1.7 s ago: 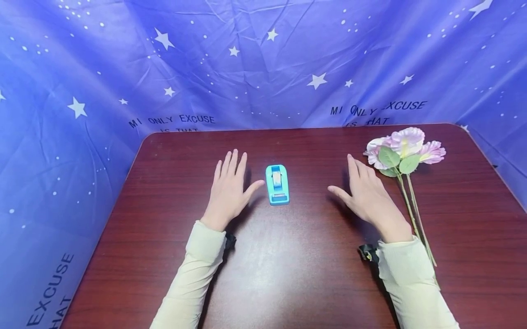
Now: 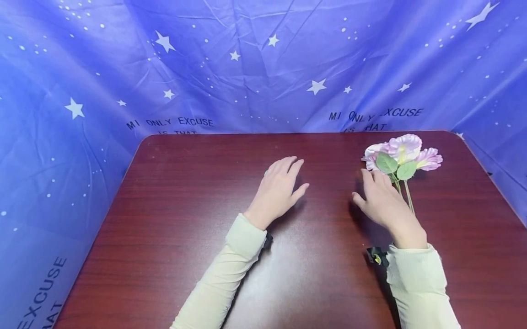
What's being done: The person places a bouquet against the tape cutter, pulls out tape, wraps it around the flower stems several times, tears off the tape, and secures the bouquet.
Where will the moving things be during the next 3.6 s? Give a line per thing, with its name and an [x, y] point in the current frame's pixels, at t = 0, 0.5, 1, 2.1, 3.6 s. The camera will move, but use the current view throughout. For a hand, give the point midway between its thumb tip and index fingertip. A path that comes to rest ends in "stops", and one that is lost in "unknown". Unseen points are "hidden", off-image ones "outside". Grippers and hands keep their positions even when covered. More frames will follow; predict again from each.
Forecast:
left hand: [311, 172] [327, 176] [340, 179] [362, 181] [395, 185]
right hand: [366, 182] [371, 184] [373, 183] [392, 185] [414, 196]

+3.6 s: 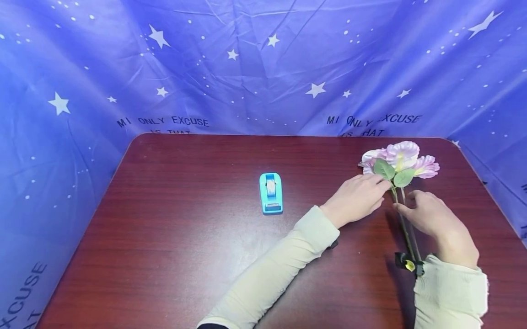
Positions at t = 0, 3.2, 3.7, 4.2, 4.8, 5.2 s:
pink flower bouquet with green stems: [398, 183] [395, 184] [396, 182] [397, 178] [399, 173] [394, 172]
left hand: [393, 192] [410, 204] [411, 201] [411, 197] [411, 190] [407, 187]

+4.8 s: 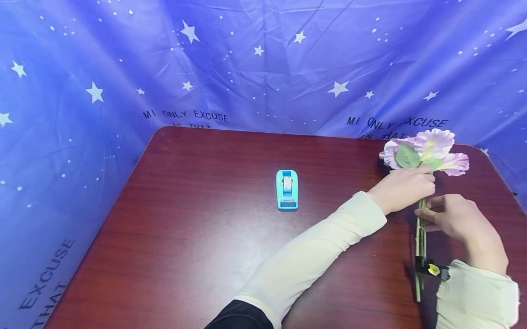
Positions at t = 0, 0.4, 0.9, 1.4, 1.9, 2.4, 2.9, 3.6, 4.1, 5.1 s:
pink flower bouquet with green stems: [422, 176] [417, 175] [407, 171] [395, 170] [383, 172] [379, 172] [373, 171] [354, 169] [340, 164] [321, 163]
left hand: [434, 195] [430, 192] [422, 187] [413, 185] [405, 187] [402, 188] [397, 187] [381, 182] [373, 176] [352, 173]
right hand: [427, 212] [428, 210] [423, 208] [419, 201] [414, 202] [412, 202] [406, 203] [394, 199] [388, 191] [369, 186]

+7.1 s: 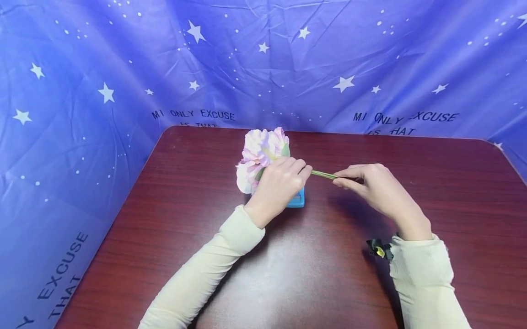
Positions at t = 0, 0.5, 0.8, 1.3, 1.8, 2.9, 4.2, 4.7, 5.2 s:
pink flower bouquet with green stems: [280, 168] [271, 175] [265, 181] [263, 187] [263, 192] [262, 199] stops
left hand: [309, 169] [298, 175] [290, 181] [286, 188] [285, 195] [284, 204] [289, 206] stops
right hand: [340, 182] [335, 186] [329, 191] [326, 196] [327, 202] [325, 208] [323, 207] [316, 201] [305, 197]

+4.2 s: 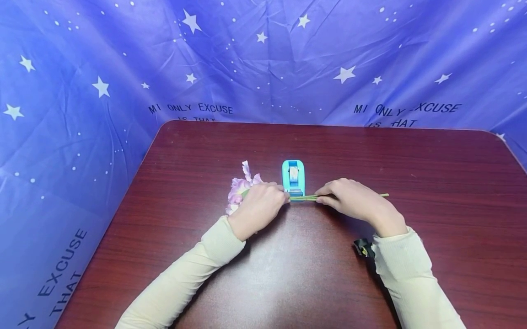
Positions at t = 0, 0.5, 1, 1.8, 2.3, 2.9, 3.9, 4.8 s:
right hand: [324, 202] [317, 196] [306, 192] [304, 190] [303, 187] [303, 186] [307, 191] [306, 195]

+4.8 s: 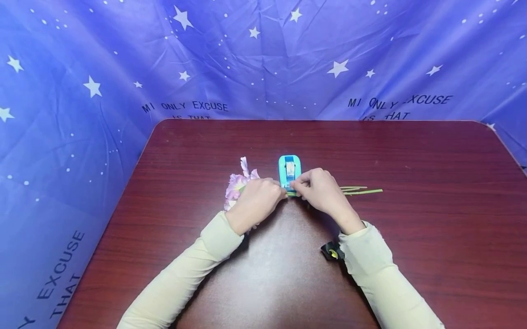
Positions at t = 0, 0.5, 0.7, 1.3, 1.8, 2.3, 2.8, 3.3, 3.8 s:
right hand: [302, 190] [301, 192] [301, 193] [301, 199] stops

